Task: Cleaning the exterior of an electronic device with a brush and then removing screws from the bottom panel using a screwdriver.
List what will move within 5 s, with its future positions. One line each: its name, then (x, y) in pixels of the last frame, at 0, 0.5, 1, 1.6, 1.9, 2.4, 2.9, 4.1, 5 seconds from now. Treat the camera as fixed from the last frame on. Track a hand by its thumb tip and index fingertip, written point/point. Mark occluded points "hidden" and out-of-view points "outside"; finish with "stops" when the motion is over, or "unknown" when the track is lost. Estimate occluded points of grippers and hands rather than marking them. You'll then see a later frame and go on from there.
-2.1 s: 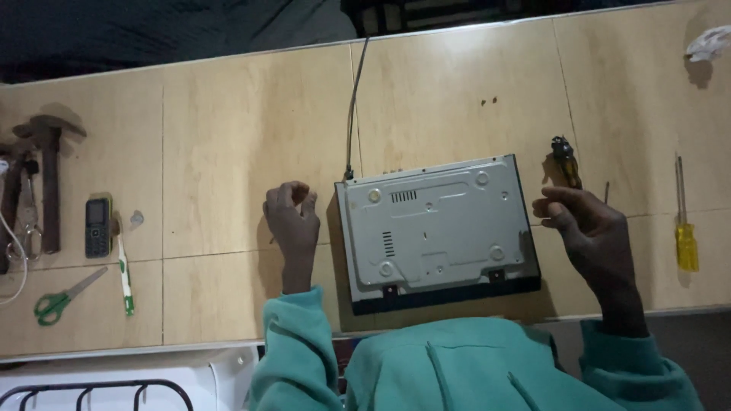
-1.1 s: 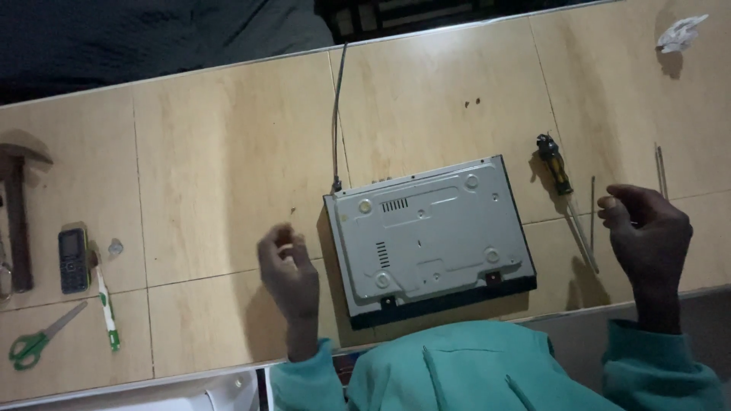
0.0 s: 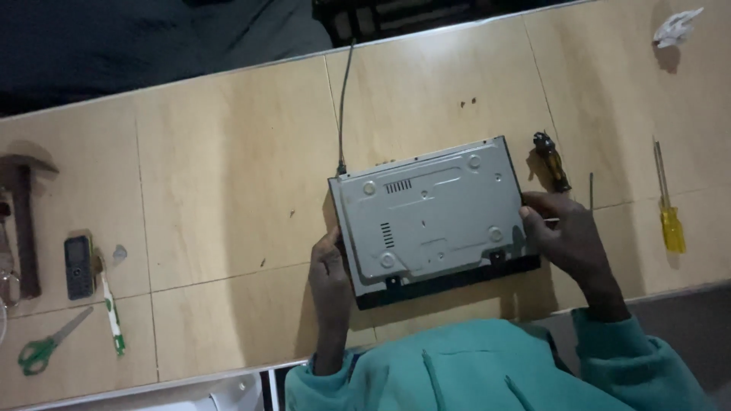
black and yellow screwdriver: (561, 184) (561, 184) (582, 169) (655, 161) (664, 155) outside (717, 191) (709, 193) (696, 164)
thin metal rod: (592, 194) (592, 194) (592, 194) (592, 194) (592, 194) (603, 238) hidden (245, 253) (245, 253)
left hand: (328, 247)/(335, 226) (335, 254)/(334, 235) (343, 247)/(338, 231) (349, 246)/(337, 230) (397, 237)/(386, 219) (584, 250)/(593, 256) (466, 259)/(483, 230) (293, 212)/(293, 211) (437, 103)/(451, 93)
right hand: (521, 212)/(517, 198) (584, 184)/(585, 170) (554, 170)/(563, 162) (622, 152)/(618, 145) (627, 151)/(621, 146) (654, 176)/(637, 171) (687, 182)/(667, 175) (670, 185)/(649, 177) (656, 183)/(632, 174)

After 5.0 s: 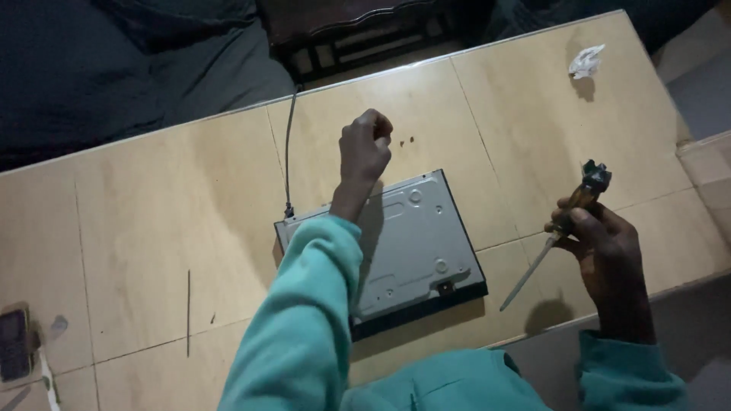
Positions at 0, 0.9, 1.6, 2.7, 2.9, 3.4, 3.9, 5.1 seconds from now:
black and yellow screwdriver: (560, 229) (574, 231) (513, 270) (474, 286) (479, 285) (481, 291) (474, 293) (496, 285)
left hand: (378, 144)/(389, 134) (396, 147)/(406, 130) (434, 299)/(437, 278) (447, 299)/(459, 264) (468, 300)/(487, 268) (479, 302)/(476, 276) (502, 313)/(476, 276) (500, 307)/(498, 262)
right hand: (578, 213)/(559, 203) (594, 216)/(576, 206) (509, 279)/(516, 257) (481, 306)/(465, 276) (497, 305)/(468, 281) (494, 314)/(484, 269) (508, 334)/(500, 271) (508, 307)/(523, 263)

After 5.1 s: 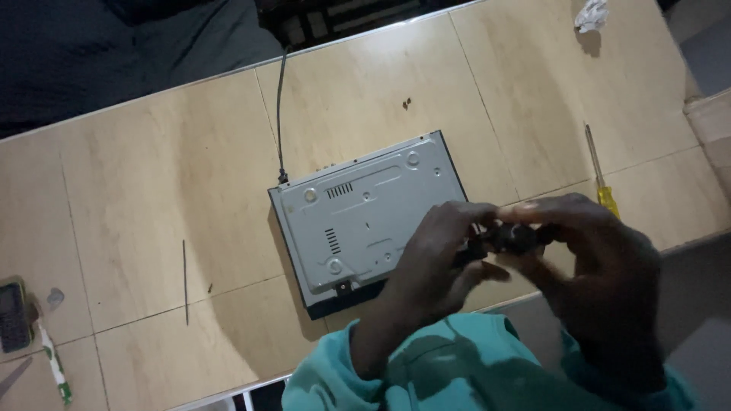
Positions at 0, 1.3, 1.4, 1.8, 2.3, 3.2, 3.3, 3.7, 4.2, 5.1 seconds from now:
black and yellow screwdriver: (491, 240) (482, 239) (478, 241) (479, 242) (496, 240) (519, 235) (534, 231) (565, 207) (616, 200) (449, 263)
left hand: (495, 264)/(493, 217) (478, 255)/(481, 228) (482, 258)/(472, 230) (468, 264)/(484, 221) (481, 263)/(495, 230) (438, 253)/(449, 238) (447, 252)/(459, 232) (448, 242)/(453, 230) (382, 108)/(389, 95) (318, 278)/(302, 256)
right hand: (503, 260)/(519, 214) (486, 266)/(532, 223) (491, 262)/(525, 225) (494, 265)/(500, 218) (504, 263)/(509, 218) (544, 268)/(549, 211) (570, 255)/(566, 201) (628, 214)/(629, 169) outside (488, 272)/(496, 211)

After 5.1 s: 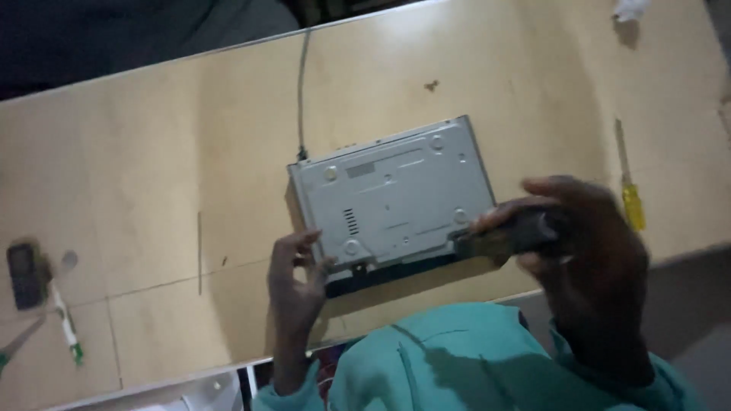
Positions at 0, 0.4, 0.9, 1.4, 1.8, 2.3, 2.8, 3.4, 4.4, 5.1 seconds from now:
grey metal DVD player: (395, 205) (395, 205) (395, 205) (395, 205) (395, 205) (395, 205) (375, 209) (363, 225) stops
black and yellow screwdriver: (477, 242) (377, 277) (367, 273) (364, 269) (351, 289) (338, 292) (342, 292) (349, 307) (333, 295) (355, 303)
left hand: (331, 257)/(317, 234) (356, 285)/(347, 270) (351, 285)/(342, 268) (353, 287)/(346, 263) (345, 285)/(344, 264) (327, 293)/(349, 260) (356, 312)/(353, 268) (366, 313)/(353, 296) (354, 301)/(363, 261) (366, 304)/(365, 270)
right hand: (520, 252)/(531, 191) (396, 292)/(395, 249) (385, 286)/(382, 245) (384, 285)/(380, 240) (364, 303)/(336, 277) (358, 302)/(302, 277) (324, 337)/(331, 271) (371, 343)/(330, 245) (358, 318)/(338, 298) (365, 332)/(325, 273)

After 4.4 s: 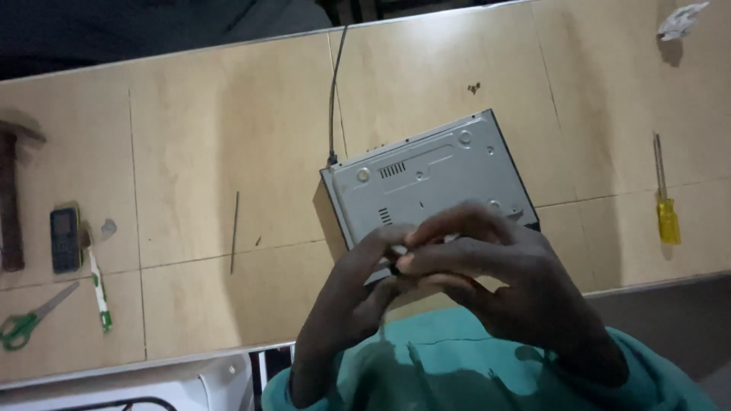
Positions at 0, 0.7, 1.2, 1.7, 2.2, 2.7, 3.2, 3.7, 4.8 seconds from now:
black and yellow screwdriver: (396, 265) (412, 277) (404, 267) (410, 273) (411, 273) (408, 276) (409, 274) (410, 266) (418, 265)
left hand: (413, 274)/(422, 238) (413, 284)/(416, 250) (431, 272)/(394, 254) (433, 289)/(400, 265) (402, 275)/(409, 243) (401, 281)/(415, 248) (393, 284)/(410, 246) (394, 278)/(409, 238) (411, 280)/(408, 248)
right hand: (423, 287)/(410, 264) (430, 300)/(399, 239) (404, 289)/(423, 238) (451, 284)/(415, 259) (435, 282)/(407, 247) (431, 284)/(406, 256) (431, 287)/(405, 246) (441, 276)/(427, 235) (429, 289)/(423, 247)

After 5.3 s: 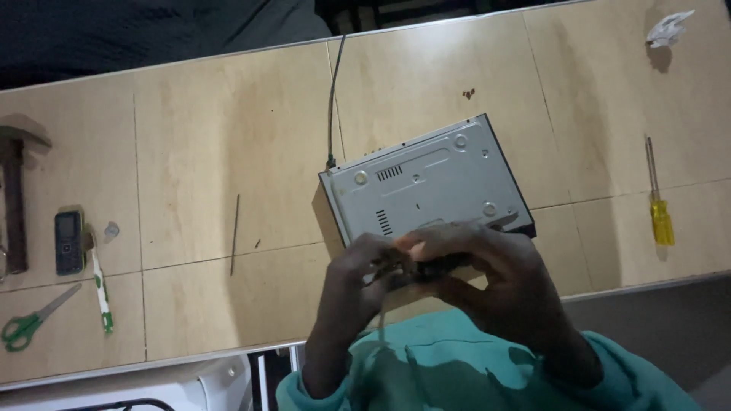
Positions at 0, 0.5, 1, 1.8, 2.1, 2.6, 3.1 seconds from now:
black and yellow screwdriver: (416, 269) (431, 263) (503, 236) (634, 226) (611, 214) (578, 174) (575, 165)
left hand: (408, 280)/(405, 254) (386, 283)/(390, 261) (419, 280)/(425, 267) (431, 112)/(439, 99) (434, 110)/(445, 98) (376, 170)/(373, 164) (369, 264)/(344, 243)
right hand: (419, 283)/(419, 249) (456, 274)/(445, 247) (567, 238)/(561, 203) (658, 169)/(668, 161) (605, 162)/(611, 159) (558, 172)/(575, 164) (557, 163)/(581, 147)

